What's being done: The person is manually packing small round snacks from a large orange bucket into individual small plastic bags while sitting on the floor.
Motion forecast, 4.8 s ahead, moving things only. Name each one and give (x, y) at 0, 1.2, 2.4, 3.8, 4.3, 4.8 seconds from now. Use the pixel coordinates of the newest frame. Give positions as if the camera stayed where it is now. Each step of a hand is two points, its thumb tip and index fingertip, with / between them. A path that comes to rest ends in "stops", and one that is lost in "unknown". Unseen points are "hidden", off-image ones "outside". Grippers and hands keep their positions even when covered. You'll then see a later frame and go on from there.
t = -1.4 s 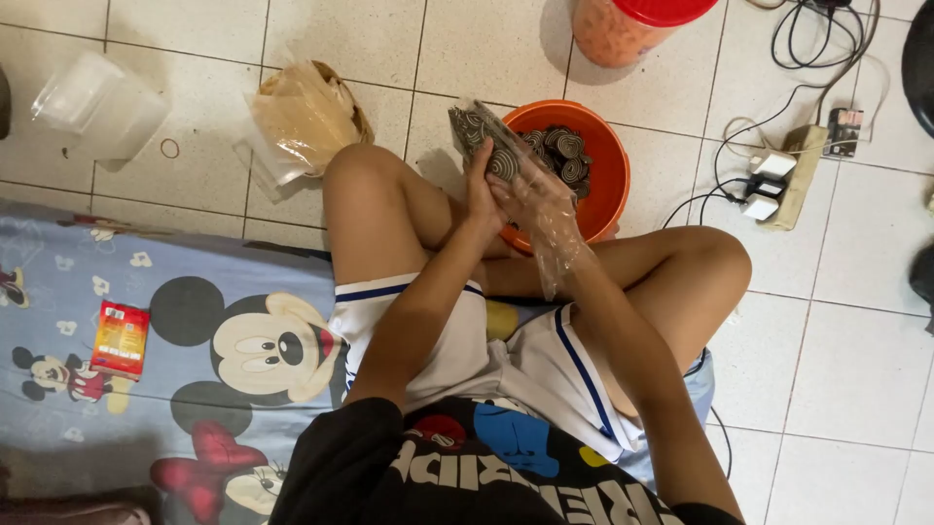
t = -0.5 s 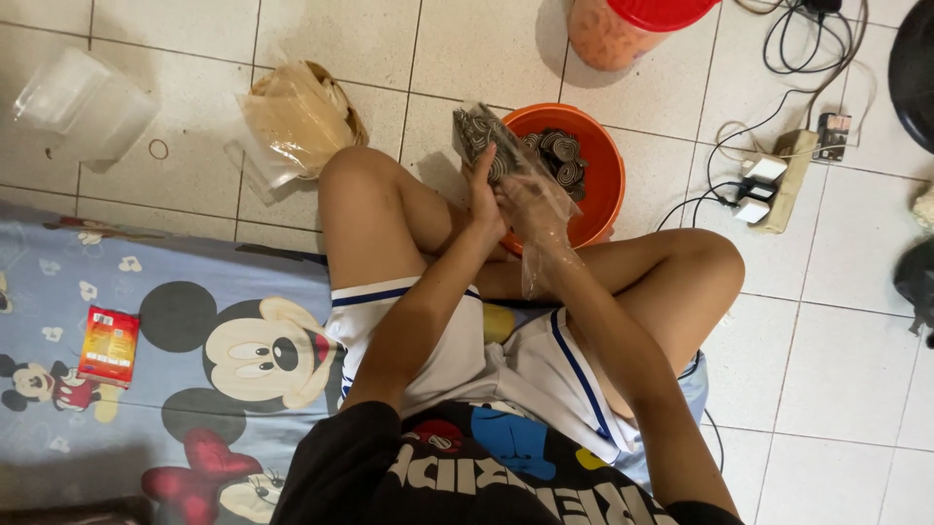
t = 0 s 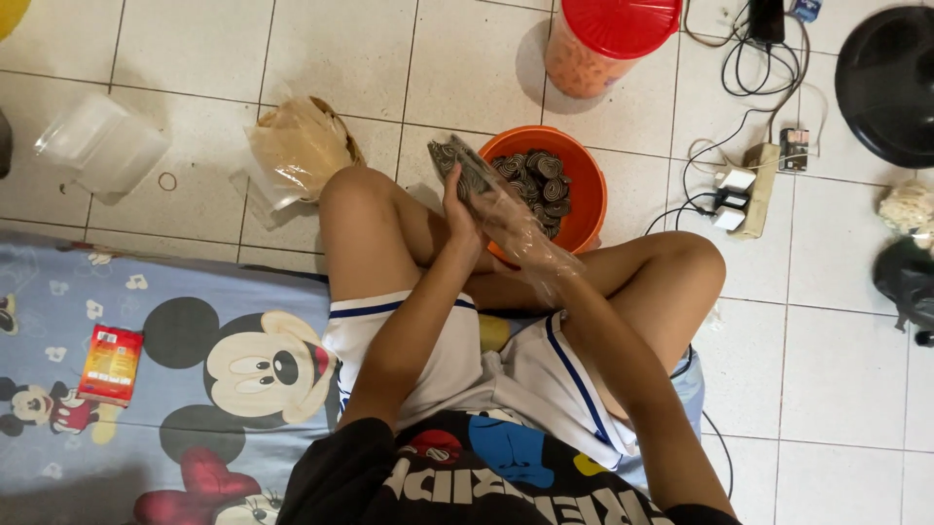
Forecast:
left hand: (459, 164)/(470, 163) (454, 143)/(466, 158) (460, 148)/(469, 158) (463, 141)/(472, 152) (463, 146)/(472, 155) (461, 149)/(467, 155)
right hand: (496, 206)/(497, 195) (530, 240)/(538, 235) (520, 249)/(529, 241) (513, 240)/(521, 243) (512, 240)/(517, 236) (542, 207)/(537, 207)

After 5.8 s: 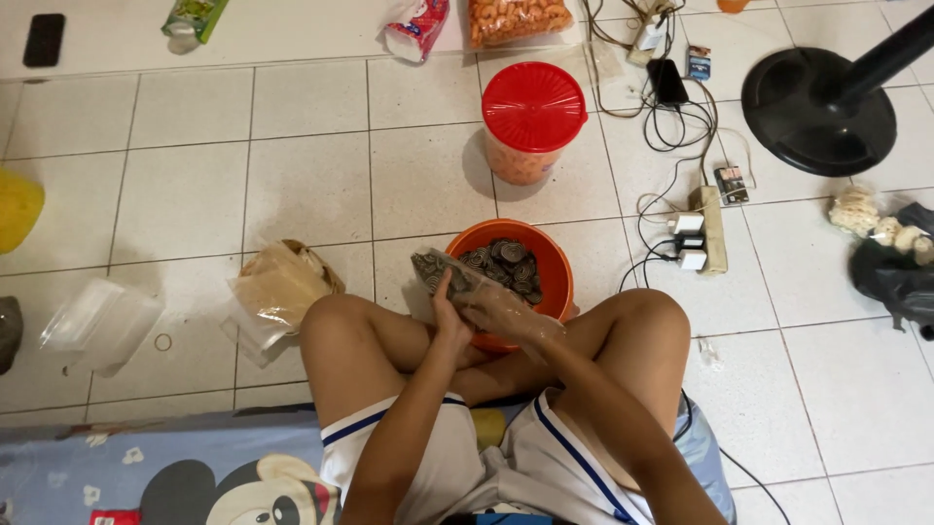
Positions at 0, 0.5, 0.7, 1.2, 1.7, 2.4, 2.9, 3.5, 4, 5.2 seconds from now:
clear plastic bag of dark spiral snacks: (452, 280) (437, 273) (440, 277) (448, 283) (447, 292) (439, 280) (444, 278) (457, 280) (456, 285) (462, 260)
left hand: (450, 262)/(460, 269) (420, 254)/(431, 259) (427, 257)/(438, 262) (432, 260)/(441, 266) (431, 266)/(442, 271) (417, 264)/(431, 267) (434, 262)/(452, 264) (458, 272)/(473, 275) (458, 274)/(471, 275) (466, 266)/(493, 270)
right hand: (461, 311)/(446, 298) (512, 279)/(511, 282) (504, 335)/(512, 320) (505, 334)/(512, 323) (506, 319)/(512, 320) (506, 289)/(502, 277) (459, 304)/(447, 283) (453, 308)/(442, 286) (448, 320)/(435, 300) (464, 297)/(452, 292)

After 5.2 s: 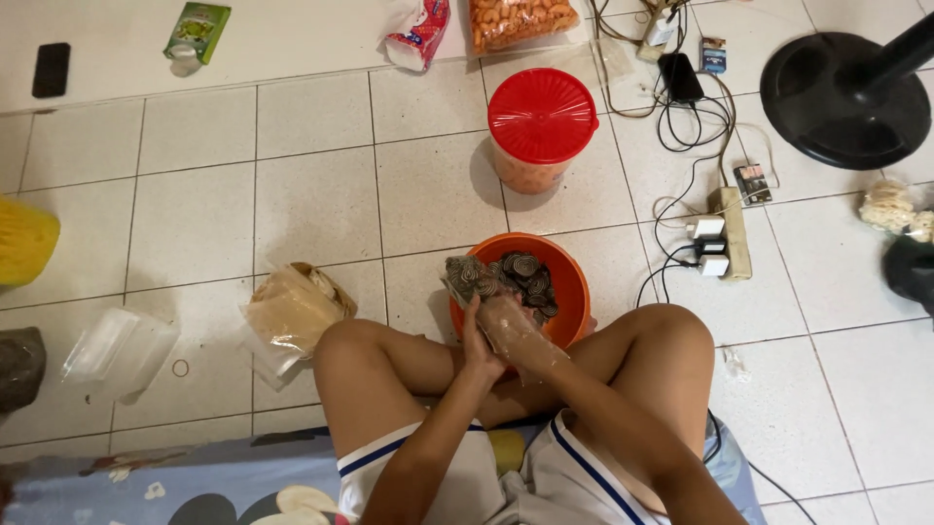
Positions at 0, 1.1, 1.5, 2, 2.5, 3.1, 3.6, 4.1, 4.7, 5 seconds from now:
clear plastic bag of dark spiral snacks: (476, 287) (447, 285) (449, 294) (443, 297) (452, 289) (452, 278) (452, 275) (457, 292) (460, 314) (467, 305)
left hand: (480, 291)/(508, 292) (437, 278)/(452, 282) (434, 291)/(450, 286) (431, 295)/(438, 296) (449, 284)/(453, 282) (461, 277)/(474, 277) (459, 269)/(480, 268) (467, 278)/(485, 277) (481, 300)/(496, 301) (477, 297)/(495, 295)
right hand: (480, 331)/(467, 324) (526, 331)/(531, 322) (534, 325)/(535, 322) (508, 337)/(503, 328) (487, 322)/(487, 315) (475, 311)/(471, 304) (474, 310)/(465, 300) (467, 327)/(452, 315) (451, 365)/(426, 351) (453, 365)/(423, 354)

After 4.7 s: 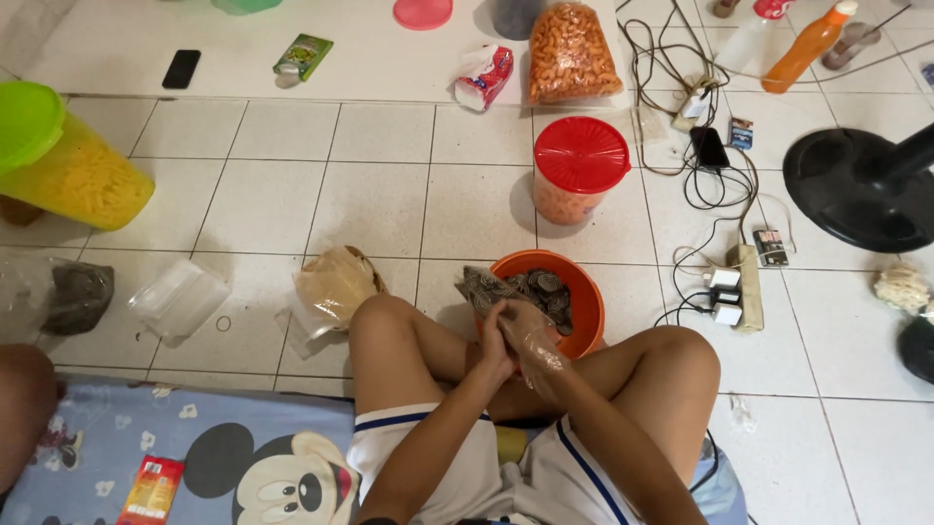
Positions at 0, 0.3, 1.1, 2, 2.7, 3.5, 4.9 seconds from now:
clear plastic bag of dark spiral snacks: (489, 295) (496, 289) (479, 282) (473, 283) (459, 294) (466, 288) (460, 293)
left hand: (507, 293)/(519, 302) (503, 292)/(519, 300) (471, 274)/(484, 278) (465, 272)/(479, 276) (453, 285)/(468, 287) (458, 277)/(472, 280) (454, 285)/(473, 287)
right hand: (478, 321)/(458, 308) (481, 317)/(457, 306) (527, 352)/(533, 354) (519, 341)/(530, 340) (551, 324)/(557, 323) (523, 347)/(532, 346) (534, 352)/(536, 350)

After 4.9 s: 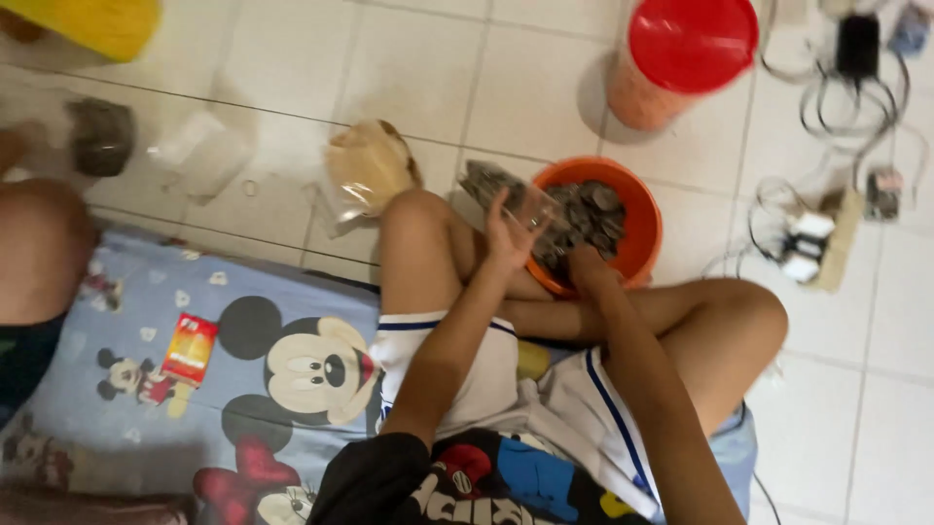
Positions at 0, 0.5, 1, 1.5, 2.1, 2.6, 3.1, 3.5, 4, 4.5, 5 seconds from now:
clear plastic bag of dark spiral snacks: (506, 197) (514, 196) (524, 219) (547, 202) (583, 191) (572, 198) (589, 194) (572, 213) (532, 194) (547, 172) (559, 162)
left hand: (502, 187)/(522, 191) (506, 185)/(524, 188) (516, 196)/(532, 208) (563, 206)/(565, 203) (598, 206)/(613, 212) (584, 211)/(595, 214) (597, 218)/(606, 220) (585, 192)/(600, 221) (537, 177)/(546, 187) (549, 158)/(553, 174) (563, 156)/(566, 170)
right hand: (570, 262)/(571, 261) (594, 244)/(595, 244) (571, 239)/(571, 221) (597, 220)/(595, 207) (586, 238)/(584, 224) (564, 233)/(562, 219) (575, 229)/(573, 214) (565, 243)/(564, 220) (618, 225)/(608, 235) (579, 253)/(583, 250) (572, 230)/(569, 219)

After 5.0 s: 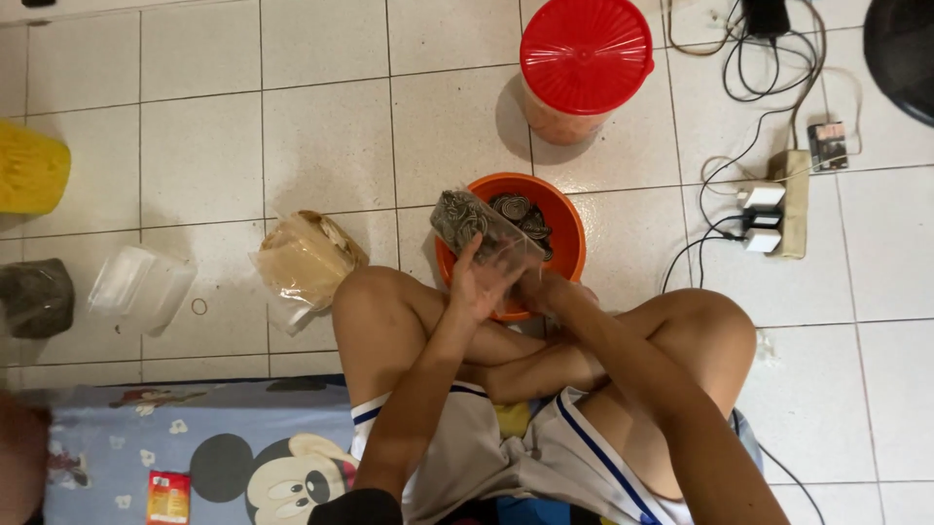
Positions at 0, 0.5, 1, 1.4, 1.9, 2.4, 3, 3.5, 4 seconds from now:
clear plastic bag of dark spiral snacks: (482, 236) (483, 237) (452, 231) (428, 242) (422, 237) (421, 230) (468, 238) (478, 248) (462, 242)
left hand: (482, 234)/(493, 237) (484, 234)/(493, 239) (451, 224)/(463, 227) (422, 233)/(437, 240) (416, 230)/(431, 234) (418, 224)/(427, 226) (488, 246)/(489, 243) (505, 261)/(504, 259) (485, 246)/(494, 249)
right hand: (508, 312)/(506, 293) (511, 294)/(505, 266) (525, 267)/(518, 237) (524, 311)/(526, 299) (518, 287)/(520, 283) (517, 232)/(513, 215) (479, 278)/(473, 263) (466, 286)/(457, 263) (468, 299)/(449, 271)

